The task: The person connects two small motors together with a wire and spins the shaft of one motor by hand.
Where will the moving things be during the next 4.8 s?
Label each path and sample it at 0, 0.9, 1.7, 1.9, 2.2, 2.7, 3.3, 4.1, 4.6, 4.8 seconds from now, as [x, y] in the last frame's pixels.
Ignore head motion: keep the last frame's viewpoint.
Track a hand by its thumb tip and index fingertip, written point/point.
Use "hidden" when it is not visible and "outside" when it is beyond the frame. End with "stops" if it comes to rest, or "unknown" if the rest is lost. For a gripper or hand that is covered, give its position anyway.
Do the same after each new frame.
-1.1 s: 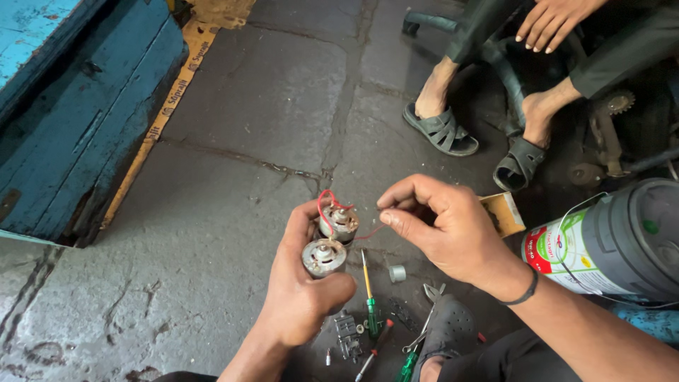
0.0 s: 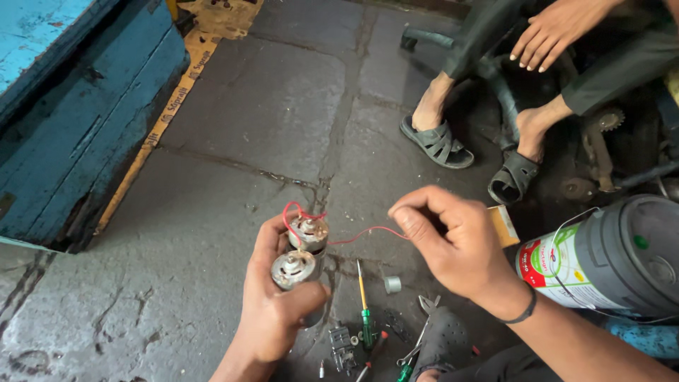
pair of small silver motors with red wire: [300, 251] [310, 265] [323, 265] [323, 268] [324, 272] [323, 270] [321, 266] [320, 275] stops
left hand: [321, 291]/[308, 218] [305, 264]/[316, 224] [297, 243]/[318, 223] [291, 235]/[311, 230] [297, 237]/[311, 242] [300, 236]/[306, 238] [293, 232]/[309, 235] [292, 236]/[312, 243] [291, 239]/[306, 240] [289, 241]/[306, 237]
right hand: [401, 212]/[398, 214] [356, 294]/[367, 284] [364, 282]/[375, 276] [365, 282]/[376, 272] [364, 275]/[379, 265] [366, 270]/[376, 260] [364, 261]/[367, 263] [365, 276]/[373, 261] [365, 279]/[372, 273] [363, 273]/[374, 271]

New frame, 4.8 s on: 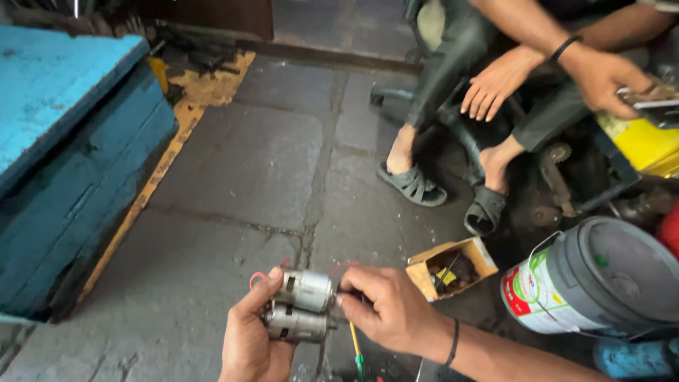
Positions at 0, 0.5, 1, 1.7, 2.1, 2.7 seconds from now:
left hand: [272, 276]/[288, 270] [274, 267]/[288, 268] [272, 265]/[288, 270] [273, 266]/[289, 272] [274, 267]/[287, 272] [277, 280]/[297, 285]
right hand: [341, 299]/[352, 297] [339, 297]/[350, 295] [338, 285]/[347, 298] [338, 290]/[344, 288] [341, 292]/[350, 294] [339, 301]/[350, 305]

